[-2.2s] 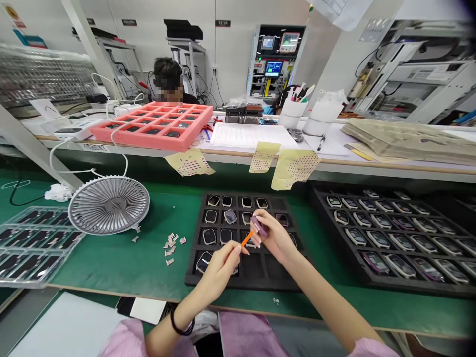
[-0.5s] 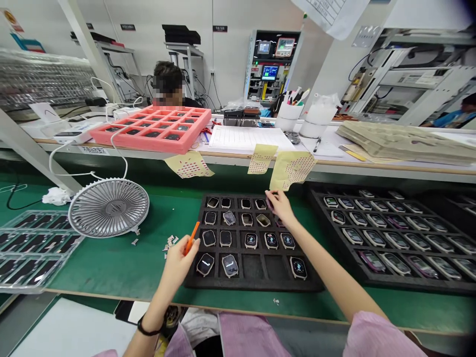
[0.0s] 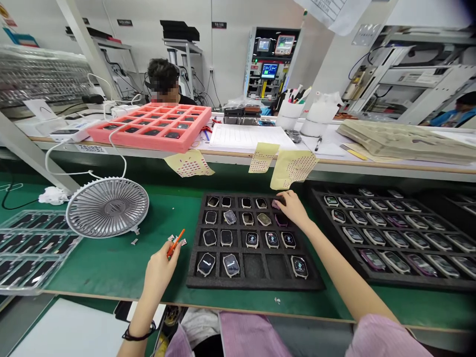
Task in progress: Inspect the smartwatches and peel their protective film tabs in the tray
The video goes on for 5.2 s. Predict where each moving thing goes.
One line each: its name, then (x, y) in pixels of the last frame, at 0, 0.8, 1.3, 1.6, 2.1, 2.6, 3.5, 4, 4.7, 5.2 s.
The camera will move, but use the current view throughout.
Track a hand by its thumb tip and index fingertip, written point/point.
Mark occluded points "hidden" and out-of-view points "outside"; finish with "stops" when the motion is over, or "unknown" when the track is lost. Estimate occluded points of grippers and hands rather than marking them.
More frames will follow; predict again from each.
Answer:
orange pry tool: (176, 244) (241, 244) (249, 241) (250, 241) (249, 243) (222, 239) (209, 237) (248, 237) (249, 239) (235, 240)
purple smartwatch: (281, 219) (262, 230) (259, 234) (257, 235) (256, 240) (257, 233) (273, 225) (282, 220) stops
silver smartwatch: (264, 219) (264, 219) (264, 219) (264, 219) (264, 219) (264, 218) (264, 216) (255, 230) (255, 234) (247, 238)
left hand: (179, 245)/(176, 252) (236, 247)/(241, 254) (244, 246)/(248, 260) (246, 247)/(249, 263) (246, 248)/(250, 263) (230, 237)/(224, 252) (209, 240)/(211, 242) (244, 242)/(248, 256) (246, 243)/(252, 258) (246, 239)/(240, 250)
right hand: (276, 203)/(275, 201) (262, 219)/(260, 220) (253, 220)/(254, 227) (251, 222)/(253, 232) (249, 225)/(253, 235) (259, 218)/(259, 220) (257, 216)/(256, 214) (249, 218)/(250, 223) (248, 220)/(249, 231) (241, 225)/(240, 229)

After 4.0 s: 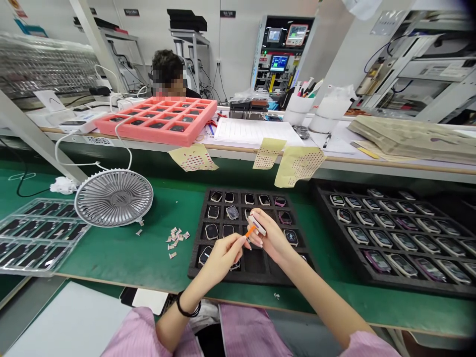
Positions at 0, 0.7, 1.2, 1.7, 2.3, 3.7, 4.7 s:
orange pry tool: (250, 232) (251, 234) (236, 234) (179, 238) (197, 236) (236, 233) (183, 237)
silver smartwatch: (257, 225) (257, 229) (249, 233) (267, 214) hidden (270, 215) (270, 215)
silver smartwatch: (248, 212) (248, 212) (248, 212) (248, 212) (250, 211) (244, 229) (250, 211)
left hand: (245, 237)/(249, 250) (247, 237)/(253, 253) (247, 233)/(242, 244) (186, 238)/(178, 250) (202, 237)/(202, 242) (235, 236)/(238, 252) (192, 236)/(185, 248)
right hand: (252, 214)/(252, 218) (250, 215)/(251, 226) (244, 220)/(242, 223) (267, 207)/(265, 209) (245, 213)/(244, 211) (236, 216)/(239, 225) (249, 207)/(247, 207)

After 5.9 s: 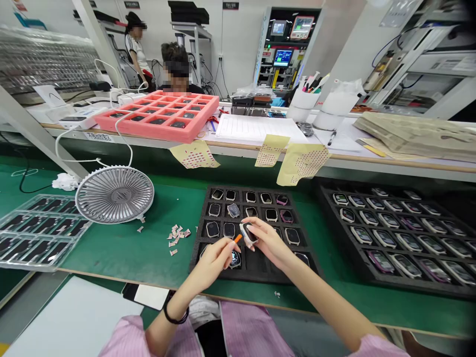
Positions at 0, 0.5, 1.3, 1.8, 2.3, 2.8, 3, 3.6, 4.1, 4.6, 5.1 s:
orange pry tool: (237, 240) (246, 241) (247, 244) (204, 233) (179, 235) (174, 237) (177, 237) (212, 240) (245, 244) (257, 246) (257, 246)
silver smartwatch: (248, 234) (252, 237) (253, 241) (259, 221) (252, 232) stops
silver smartwatch: (277, 232) (277, 232) (277, 232) (277, 232) (277, 232) (277, 232) (277, 232) (277, 235) (270, 235) (269, 241) (267, 238)
left hand: (233, 242)/(237, 253) (243, 244)/(245, 260) (246, 247)/(246, 262) (215, 233)/(206, 245) (188, 234)/(183, 246) (181, 237)/(177, 247) (184, 235)/(182, 243) (213, 240)/(216, 245) (240, 246)/(244, 253) (253, 248)/(253, 265) (256, 248)/(257, 266)
right hand: (248, 226)/(244, 224) (247, 223)/(248, 228) (244, 226)/(246, 231) (253, 219)/(254, 217) (273, 228)/(272, 219) (273, 231)/(268, 223) (270, 231)/(268, 223) (272, 232)/(271, 230) (268, 222)/(263, 224) (259, 225)/(259, 233) (257, 226)/(258, 232)

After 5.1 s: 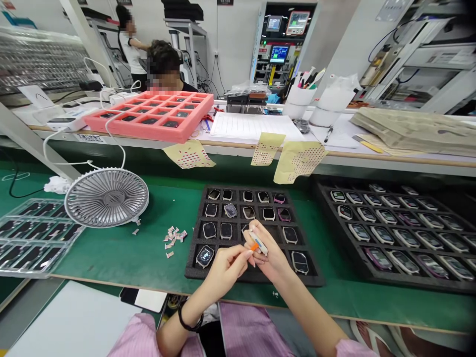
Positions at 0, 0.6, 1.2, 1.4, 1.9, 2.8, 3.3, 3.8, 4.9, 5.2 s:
orange pry tool: (253, 248) (247, 240) (179, 236) (170, 239) (171, 238) (212, 239) (238, 246) (247, 243) stops
silver smartwatch: (259, 243) (253, 240) (273, 226) (269, 233) stops
silver smartwatch: (290, 234) (290, 234) (290, 233) (290, 233) (289, 233) (272, 235) (257, 238) (252, 237) stops
left hand: (252, 250)/(253, 268) (248, 244)/(246, 261) (189, 232)/(184, 246) (178, 235)/(172, 250) (178, 234)/(178, 241) (217, 238)/(218, 247) (236, 248)/(242, 257) (243, 246)/(245, 263) stops
right hand: (253, 228)/(253, 233) (248, 226)/(250, 230) (270, 221)/(270, 222) (270, 226)/(268, 228) (287, 230)/(289, 229) (267, 229)/(265, 223) (255, 227)/(253, 227) (249, 226)/(250, 229) stops

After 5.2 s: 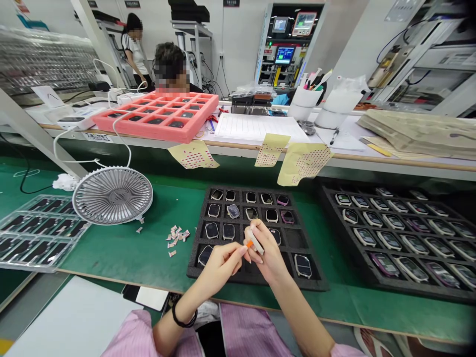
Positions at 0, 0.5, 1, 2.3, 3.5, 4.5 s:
orange pry tool: (248, 245) (249, 247) (234, 248) (226, 241) (268, 258) (181, 238)
silver smartwatch: (254, 241) (254, 243) (248, 247) (297, 237) stops
silver smartwatch: (303, 266) (303, 266) (303, 266) (303, 256) (276, 254) (259, 256)
left hand: (246, 247)/(248, 264) (249, 249)/(249, 269) (250, 246)/(244, 257) (228, 245)/(231, 240) (268, 261)/(266, 281) (191, 238)/(182, 250)
right hand: (252, 227)/(252, 230) (249, 229)/(249, 235) (242, 232)/(244, 237) (298, 251)/(296, 248) (270, 237)/(267, 241) (259, 248)/(255, 247)

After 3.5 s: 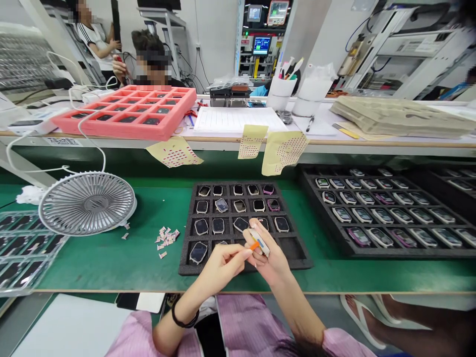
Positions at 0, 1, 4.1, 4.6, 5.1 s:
orange pry tool: (254, 247) (168, 239) hidden hidden hidden
silver smartwatch: (260, 242) (247, 246) hidden hidden hidden
large black foam watch tray: (378, 208) (378, 208) (400, 190) (426, 244) (324, 251)
left hand: (253, 249)/(254, 268) (179, 237)/(171, 251) unknown
right hand: (253, 226)/(253, 230) (247, 239)/(243, 238) (425, 217)/(435, 206) outside (375, 307)/(370, 277)

